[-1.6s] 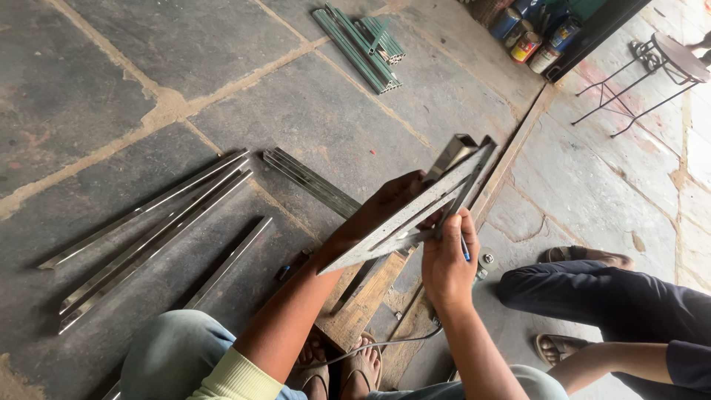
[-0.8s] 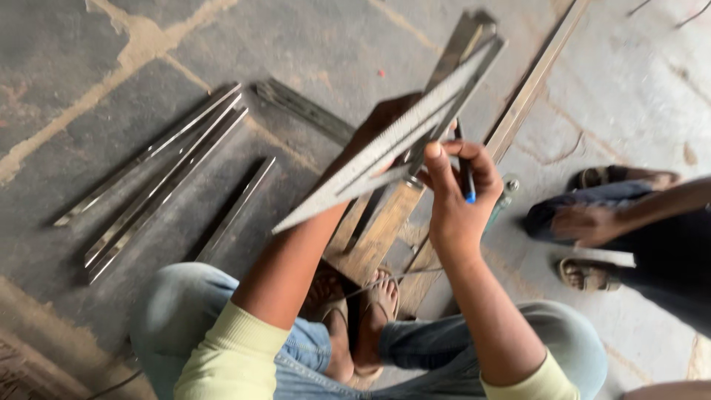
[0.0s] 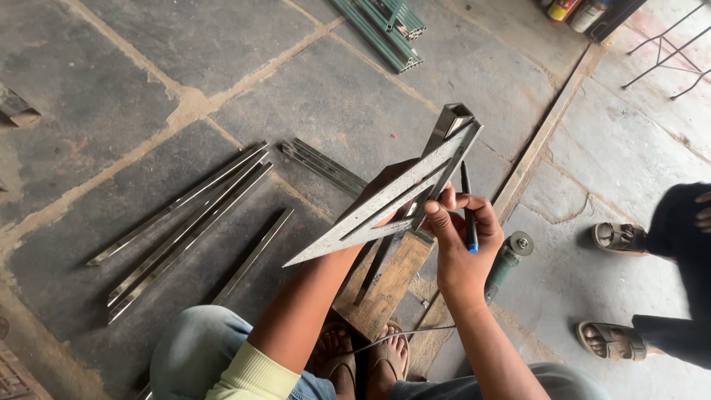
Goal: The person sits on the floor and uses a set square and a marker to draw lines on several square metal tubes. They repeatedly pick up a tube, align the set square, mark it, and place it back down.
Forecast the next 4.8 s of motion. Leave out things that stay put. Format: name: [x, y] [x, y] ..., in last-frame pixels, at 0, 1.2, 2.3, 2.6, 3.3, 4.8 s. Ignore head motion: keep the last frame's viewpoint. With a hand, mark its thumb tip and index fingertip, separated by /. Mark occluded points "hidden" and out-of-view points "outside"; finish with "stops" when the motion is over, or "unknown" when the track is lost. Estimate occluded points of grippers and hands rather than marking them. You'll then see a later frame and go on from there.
metal triangular set square: [398, 202] [405, 200] [422, 223] [428, 232] [433, 232] [430, 221]
black marker with blue end: [468, 208] [527, 206] [631, 199] [632, 201] [663, 198] [697, 217]
square steel tube: [409, 200] [415, 201] [435, 205] [442, 213] [449, 213] [442, 209]
left hand: [413, 181]/[445, 183] [422, 190]/[453, 184] [450, 195]/[474, 206] [458, 203]/[480, 215] [464, 204]/[486, 216] [451, 201]/[482, 209]
right hand: [433, 204]/[448, 208] [510, 207]/[505, 196] [589, 174]/[587, 171] [589, 170]/[596, 169] [628, 173]/[637, 166] [710, 226]/outside

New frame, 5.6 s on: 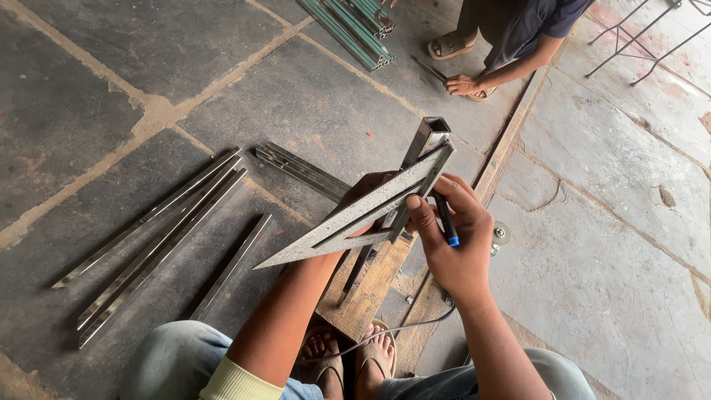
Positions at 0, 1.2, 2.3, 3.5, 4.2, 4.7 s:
metal triangular set square: [372, 211] [534, 238] [552, 249] [552, 242] [550, 221] [561, 217]
square steel tube: [391, 206] [231, 257] [250, 265] stops
square steel tube: [317, 187] [317, 187] [317, 187] [415, 148] [433, 170] [415, 176]
left hand: [388, 188]/[413, 194] [265, 233]/[255, 227] [358, 210]/[366, 191] [386, 174]/[387, 169] [378, 152]/[384, 152] [362, 153]/[373, 159]
right hand: [411, 200]/[415, 185] [569, 247]/[568, 246] [569, 284]/[563, 284] [613, 258]/[597, 253] [617, 218]/[596, 211] [619, 211]/[600, 201]

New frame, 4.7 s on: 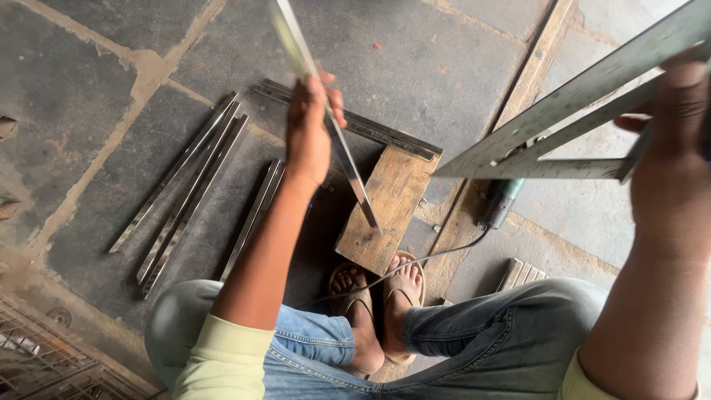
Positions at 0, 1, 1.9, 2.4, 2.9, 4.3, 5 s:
metal triangular set square: [583, 120] [532, 134] [373, 141] [366, 151] [366, 150] [363, 170] [374, 168]
black marker with blue end: hidden [625, 129] [466, 135] [461, 153] [458, 152] [471, 152] [549, 183]
square steel tube: [324, 106] [362, 116] [398, 137] [396, 144] [395, 145] [395, 153] [397, 154]
left hand: [310, 78]/[336, 82] [354, 102]/[371, 104] [394, 150]/[419, 148] [371, 148]/[409, 170] [378, 150]/[405, 173] [373, 138]/[426, 158] [387, 147]/[418, 170]
right hand: [672, 98]/[647, 86] [579, 107]/[595, 95] [432, 102]/[427, 101] [420, 115]/[427, 113] [415, 118]/[427, 108] [418, 137]/[430, 113] [550, 168]/[550, 138]

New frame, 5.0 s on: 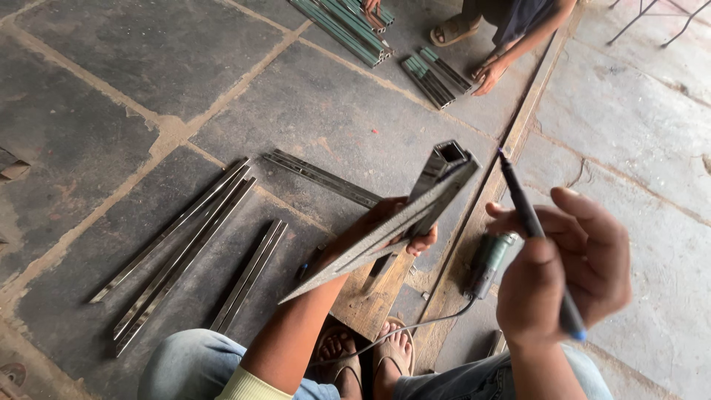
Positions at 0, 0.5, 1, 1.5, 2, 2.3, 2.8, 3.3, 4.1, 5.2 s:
metal triangular set square: [391, 230] [408, 246] [413, 250] [417, 247] [418, 247] [417, 246] [422, 248] [418, 248] [401, 236] [447, 199]
black marker with blue end: [539, 242] [577, 280] [585, 277] [571, 292] [593, 286] [561, 295] [573, 301] [594, 287] [558, 281] [551, 265]
square steel tube: [409, 220] [425, 227] [430, 230] [431, 227] [433, 227] [431, 226] [434, 228] [430, 228] [420, 222] [409, 197]
left hand: [405, 213]/[427, 234] [420, 222]/[446, 239] [426, 226]/[449, 244] [429, 227]/[450, 245] [428, 229]/[450, 246] [428, 226]/[452, 242] [432, 228]/[457, 243] [430, 229]/[446, 249] [414, 218]/[445, 237] [410, 196]/[429, 204]
right hand: [539, 231]/[536, 211] [522, 217]/[548, 228] [533, 213]/[555, 227] [506, 221]/[531, 232] [531, 208]/[551, 227] [501, 222]/[522, 229] [504, 222]/[529, 231] [528, 208]/[555, 223] [506, 205]/[505, 181] [490, 233]/[490, 208]

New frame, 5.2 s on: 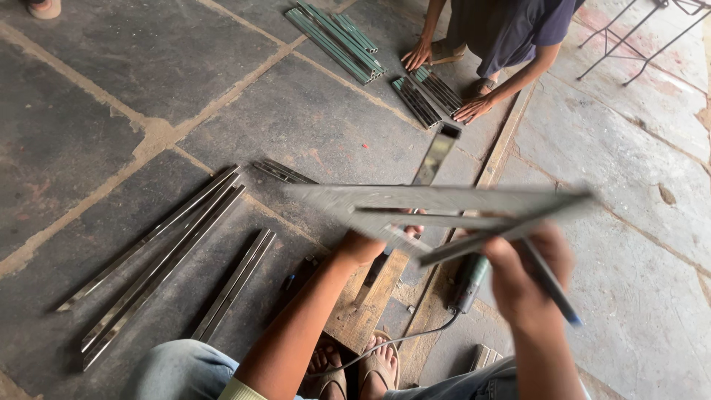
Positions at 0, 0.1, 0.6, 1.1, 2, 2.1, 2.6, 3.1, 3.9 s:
metal triangular set square: [450, 213] [468, 237] [391, 208] [386, 221] [409, 206] [406, 203] [402, 190] [432, 182] [414, 185]
black marker with blue end: [547, 278] [554, 285] [490, 269] [437, 255] [461, 244] [462, 243] [460, 238] [529, 250] [522, 252]
square steel tube: [407, 211] [400, 208] [406, 213] [416, 219] [427, 219] [427, 218] [422, 212] [450, 223] [444, 218]
left hand: [408, 210]/[424, 218] [403, 203]/[420, 210] [407, 211]/[424, 211] [401, 217]/[401, 228] [409, 229]/[426, 225] [397, 232]/[424, 226] [425, 230]/[415, 247] [439, 230]/[447, 240] [437, 237]/[449, 232]
right hand: [490, 247]/[489, 224] [490, 255]/[495, 231] [420, 252]/[420, 253] [425, 238]/[416, 236] [459, 217]/[442, 216] [459, 217]/[441, 215] [452, 217]/[441, 215] [500, 212]/[517, 197] [483, 210]/[493, 191]

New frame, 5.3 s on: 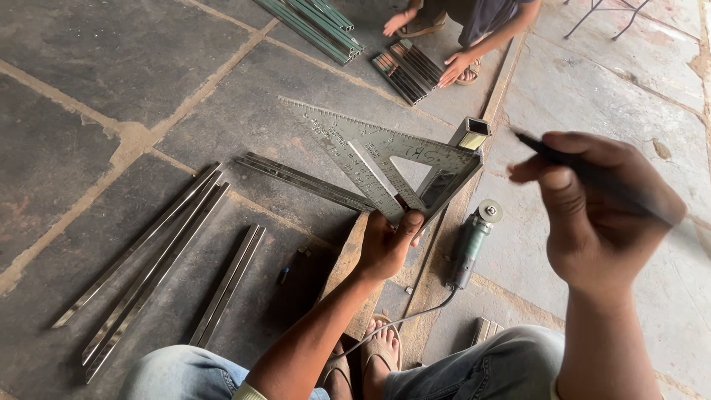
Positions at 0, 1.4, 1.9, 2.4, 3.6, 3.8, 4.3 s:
black marker with blue end: [605, 183] [591, 191] [585, 175] [567, 165] [576, 172] [568, 173] [616, 165]
right hand: [555, 168]/[555, 153] [550, 177]/[563, 166] [534, 172]/[541, 158] [495, 160]/[510, 153] [505, 163]/[517, 156] [493, 155]/[505, 151] [578, 167]/[582, 150]

